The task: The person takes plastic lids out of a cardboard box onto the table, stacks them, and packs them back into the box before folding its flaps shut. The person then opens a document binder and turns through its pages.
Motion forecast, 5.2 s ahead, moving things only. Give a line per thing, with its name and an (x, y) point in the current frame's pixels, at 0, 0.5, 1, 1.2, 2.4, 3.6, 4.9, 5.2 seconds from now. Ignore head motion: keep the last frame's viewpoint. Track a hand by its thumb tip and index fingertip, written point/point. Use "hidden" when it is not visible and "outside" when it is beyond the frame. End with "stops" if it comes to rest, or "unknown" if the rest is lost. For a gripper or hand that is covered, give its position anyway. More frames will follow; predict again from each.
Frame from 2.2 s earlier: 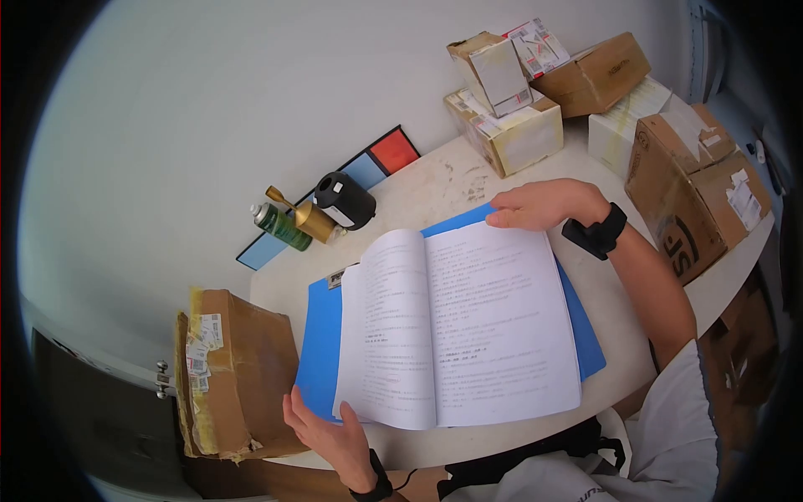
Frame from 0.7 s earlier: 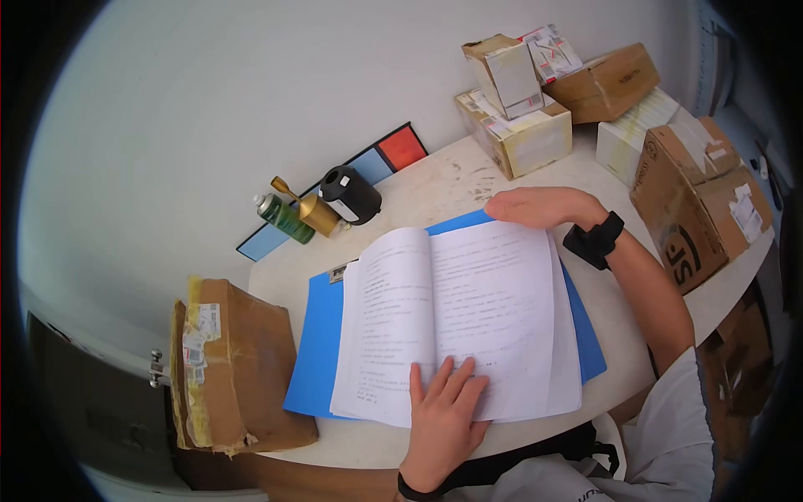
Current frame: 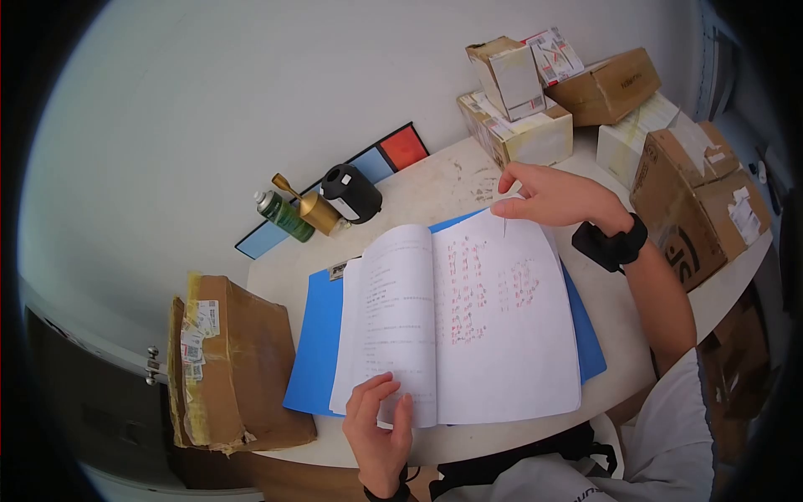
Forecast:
left hand: (403, 402)/(392, 389) (523, 432)/(518, 394) (488, 406)/(480, 376) (425, 393)/(415, 387) (485, 425)/(472, 374) (506, 424)/(501, 376) (358, 392)/(333, 375) (427, 440)/(416, 413)
right hand: (496, 221)/(511, 209) (478, 392)/(429, 340) (489, 243)/(492, 217) (492, 200)/(496, 202) (488, 296)/(474, 254) (494, 215)/(496, 210) (492, 250)/(503, 215) (527, 243)/(527, 251)

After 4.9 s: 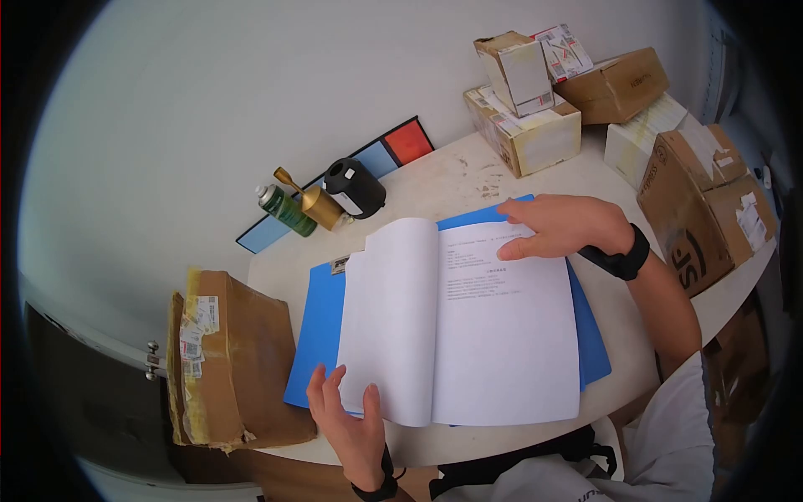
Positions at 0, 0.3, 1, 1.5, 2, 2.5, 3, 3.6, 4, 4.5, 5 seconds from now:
left hand: (360, 392)/(334, 374) (430, 442)/(418, 414) (552, 457)/(558, 421) (488, 418)/(483, 382) (361, 392)/(342, 374) (431, 426)/(422, 406) (527, 432)/(530, 400) (496, 419)/(492, 379) (503, 417)/(500, 385) (431, 386)/(428, 386) (414, 442)/(410, 422)
right hand: (500, 249)/(511, 212) (536, 242)/(535, 251) (467, 378)/(430, 341) (504, 219)/(502, 211) (505, 188)/(508, 190) (509, 210)/(524, 203) (474, 367)/(428, 326) (503, 218)/(503, 210) (502, 204)/(504, 206) (510, 165)/(508, 190) (503, 224)/(512, 207)

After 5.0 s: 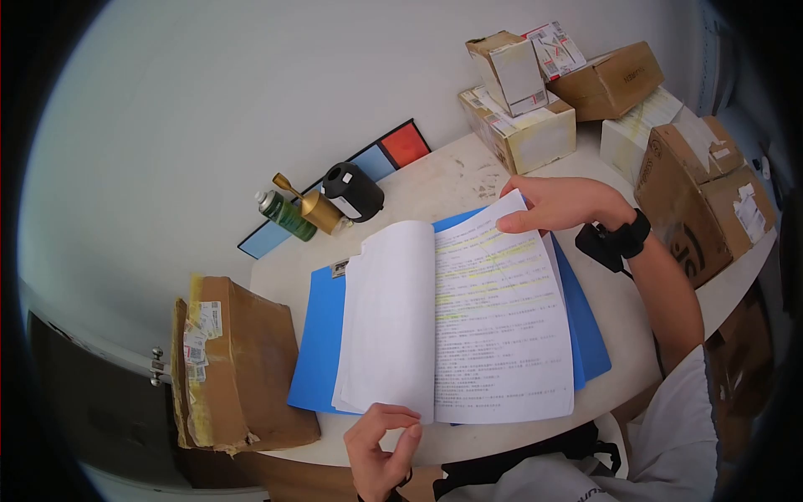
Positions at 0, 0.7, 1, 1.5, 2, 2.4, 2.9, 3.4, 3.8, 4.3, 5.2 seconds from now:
left hand: (414, 441)/(409, 422) (497, 421)/(488, 379) (492, 400)/(485, 381) (368, 394)/(349, 379) (560, 474)/(567, 455) (495, 423)/(492, 378) (376, 393)/(358, 379) (455, 436)/(449, 411) (548, 448)/(557, 414) (493, 409)/(488, 386) (455, 422)/(450, 405)
right hand: (497, 224)/(507, 207) (492, 267)/(485, 231) (494, 217)/(496, 210) (505, 252)/(511, 217) (528, 373)/(435, 345) (503, 245)/(498, 217) (505, 181)/(506, 187) (501, 224)/(520, 200) (501, 388)/(431, 364) (495, 226)/(495, 216) (501, 232)/(514, 204)

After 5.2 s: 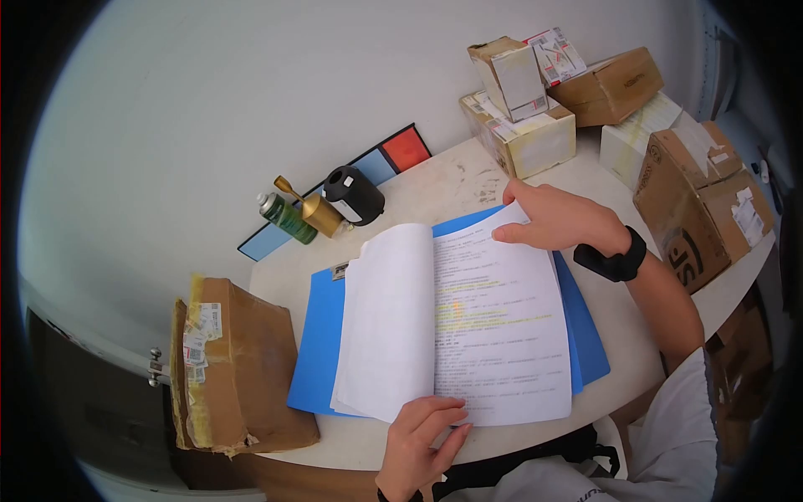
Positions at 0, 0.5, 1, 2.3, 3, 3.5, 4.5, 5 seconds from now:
left hand: (455, 424)/(450, 407) (546, 450)/(554, 423) (496, 421)/(488, 379) (489, 462)/(489, 444) (502, 420)/(496, 381) (344, 401)/(324, 388) (506, 419)/(502, 376) (507, 415)/(498, 372)
right hand: (502, 236)/(514, 209) (494, 395)/(436, 367) (495, 238)/(495, 221) (501, 210)/(513, 222) (484, 266)/(483, 234) (498, 208)/(504, 211) (487, 345)/(457, 297) (493, 224)/(497, 211)

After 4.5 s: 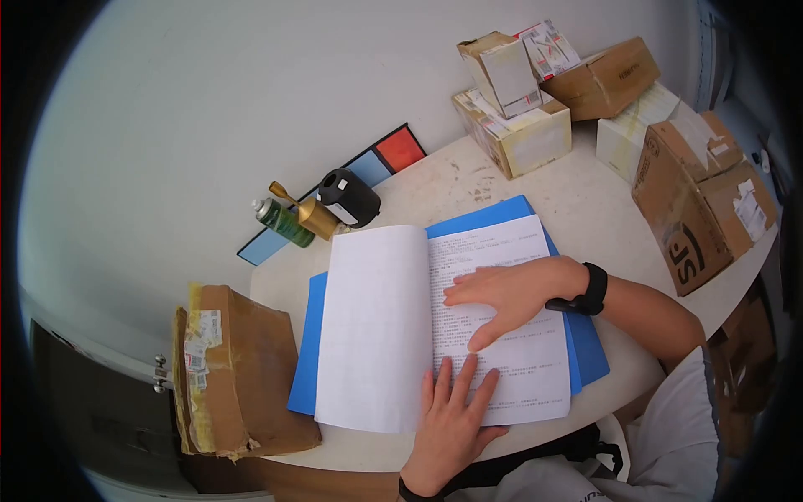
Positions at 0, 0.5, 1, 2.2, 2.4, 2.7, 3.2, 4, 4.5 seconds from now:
left hand: (503, 422)/(498, 379) (504, 418)/(494, 376) (479, 399)/(473, 391) (495, 459)/(490, 451) (500, 468)/(495, 457) (510, 479)/(510, 462) (541, 480)/(550, 455) (498, 427)/(492, 380) (503, 414)/(497, 381)
right hand: (482, 348)/(452, 299) (486, 224)/(491, 210) (492, 197)/(501, 203) (511, 246)/(545, 238) (524, 267)/(544, 249) (518, 236)/(528, 213) (487, 313)/(455, 318) (469, 317)/(463, 291) (492, 206)/(504, 210)

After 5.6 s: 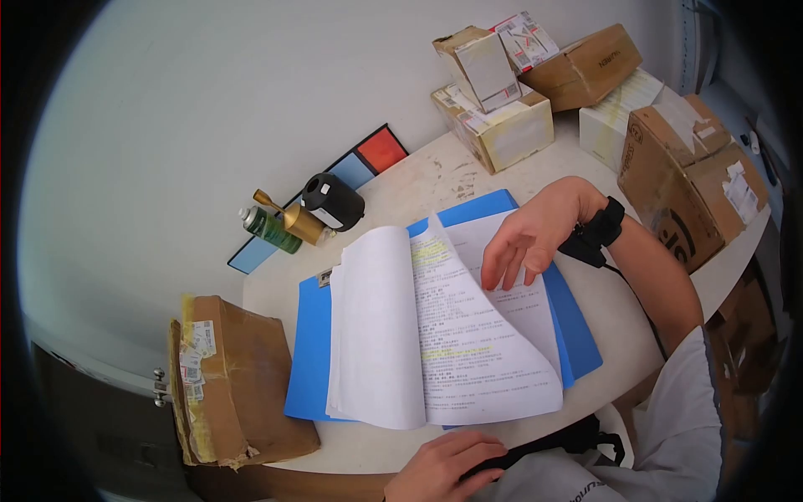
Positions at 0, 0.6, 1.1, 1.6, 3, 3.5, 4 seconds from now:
left hand: (491, 465)/(493, 444) (497, 422)/(485, 378) (511, 419)/(498, 375) (330, 408)/(315, 396) (528, 428)/(520, 388) (501, 419)/(494, 375) (378, 390)/(363, 376)
right hand: (520, 284)/(482, 282) (481, 255)/(473, 225) (472, 210)/(480, 204) (479, 192)/(489, 199) (464, 392)/(424, 347) (470, 239)/(473, 216) (473, 185)/(479, 192)

